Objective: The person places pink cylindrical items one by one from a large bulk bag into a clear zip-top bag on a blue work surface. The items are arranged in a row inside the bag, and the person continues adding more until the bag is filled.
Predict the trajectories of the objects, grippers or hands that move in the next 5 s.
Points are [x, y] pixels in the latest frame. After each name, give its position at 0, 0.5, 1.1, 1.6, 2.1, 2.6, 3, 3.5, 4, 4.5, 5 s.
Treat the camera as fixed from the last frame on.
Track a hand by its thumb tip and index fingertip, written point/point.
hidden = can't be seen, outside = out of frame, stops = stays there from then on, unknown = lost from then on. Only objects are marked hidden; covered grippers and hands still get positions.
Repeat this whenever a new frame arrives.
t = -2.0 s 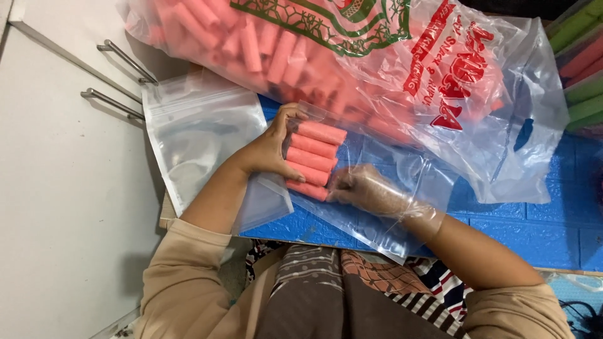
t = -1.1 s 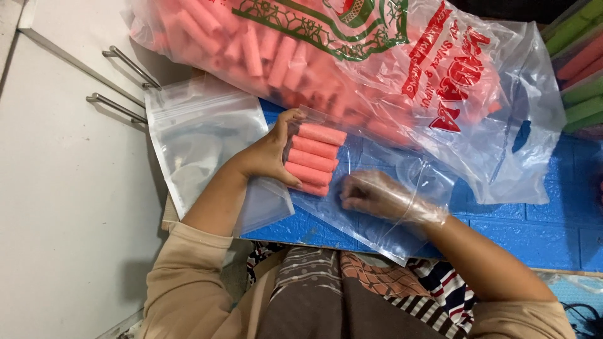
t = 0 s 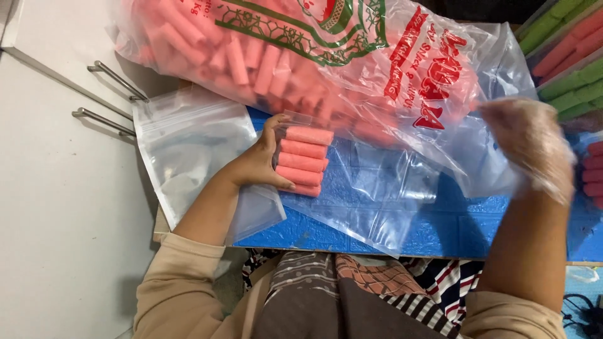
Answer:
pink snack roll: hidden hidden [483, 109] [493, 223] [432, 205] [404, 207] [352, 200] [329, 196] [325, 203] [322, 203] [320, 199]
right hand: [483, 112]/[484, 119] [450, 101]/[460, 88] [482, 113]/[482, 99] [491, 231]/[478, 203] [424, 216]/[418, 184] [404, 214]/[394, 192] [353, 208]/[349, 204] [328, 208]/[327, 197] [343, 221]/[333, 204] [338, 219]/[324, 197] [338, 209]/[324, 194]

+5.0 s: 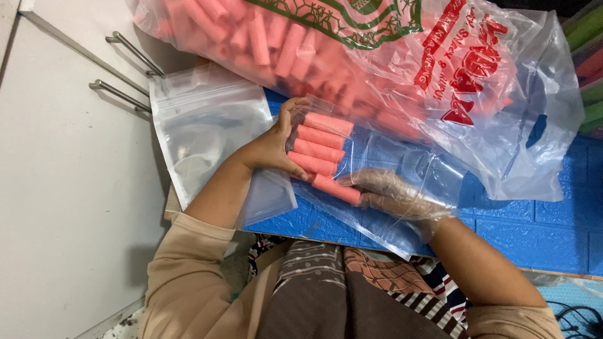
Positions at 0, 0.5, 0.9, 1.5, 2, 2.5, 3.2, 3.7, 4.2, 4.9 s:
pink snack roll: [336, 189] [326, 185] [317, 183] [309, 177] [305, 177] [304, 176] [307, 175] [308, 174] [309, 174] [318, 178]
left hand: [303, 184]/[300, 101] [304, 186]/[303, 98] [306, 186]/[303, 98] [311, 160]/[301, 94] [316, 161]/[304, 92] [315, 156]/[302, 95] [290, 181]/[299, 114] [294, 181]/[299, 96] [309, 195]/[319, 115] [322, 208]/[347, 131]
right hand: [355, 202]/[341, 184] [345, 197]/[335, 179] [335, 197]/[334, 189] [336, 187]/[337, 186] [332, 187]/[335, 187] [322, 192]/[337, 190] [323, 189]/[335, 188] [325, 188]/[335, 187] [324, 187]/[335, 185] [356, 164]/[359, 152]

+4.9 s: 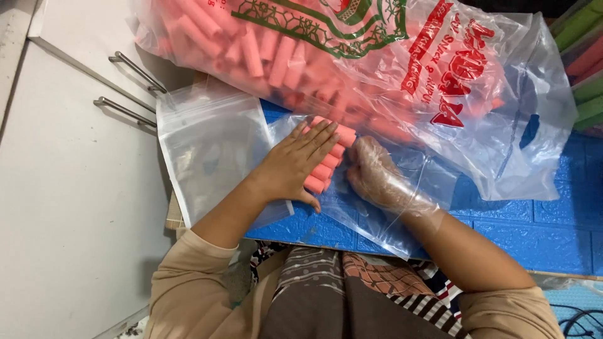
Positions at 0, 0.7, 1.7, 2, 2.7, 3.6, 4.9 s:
right hand: [351, 168]/[353, 157] [343, 161]/[343, 153] [347, 168]/[350, 125] [335, 166]/[326, 119] [336, 164]/[326, 126] [332, 167]/[331, 130] [340, 193]/[324, 190]

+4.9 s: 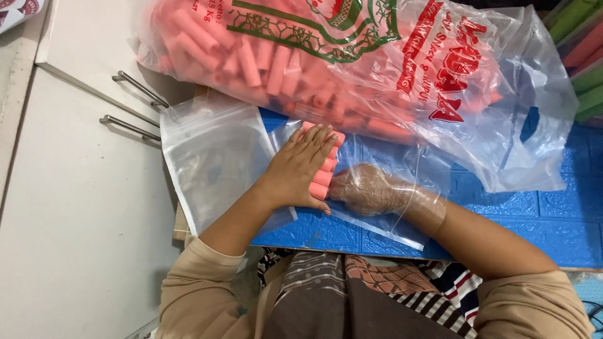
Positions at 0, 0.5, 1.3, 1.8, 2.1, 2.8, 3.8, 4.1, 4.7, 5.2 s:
left hand: [326, 215]/[336, 139] [332, 209]/[334, 137] [327, 169]/[333, 136] stops
right hand: [343, 196]/[327, 193] [339, 199]/[324, 190] [333, 167]/[340, 167] [316, 201]/[337, 192] [321, 204]/[337, 193] [409, 204]/[384, 192] [457, 105]/[446, 91] [451, 105]/[442, 93] [473, 103]/[488, 96] [508, 231]/[488, 206]

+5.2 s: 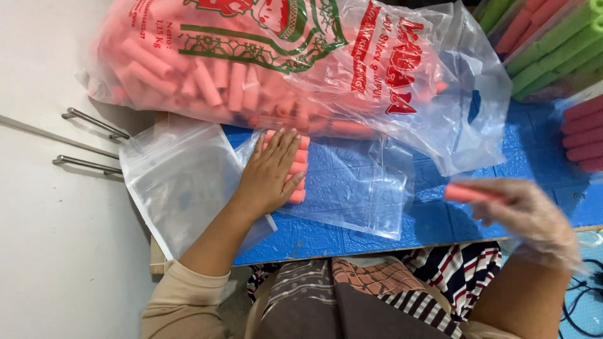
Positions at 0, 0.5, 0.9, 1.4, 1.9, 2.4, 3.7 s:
pink snack roll: [473, 194] [419, 196] [364, 190] [324, 195] [319, 200] [323, 194] [323, 194]
right hand: [473, 203]/[452, 184] [418, 204]/[399, 187] [367, 201]/[356, 188] [328, 204]/[326, 190] [329, 205]/[322, 195] [348, 194]/[330, 189] [406, 96]/[402, 91]

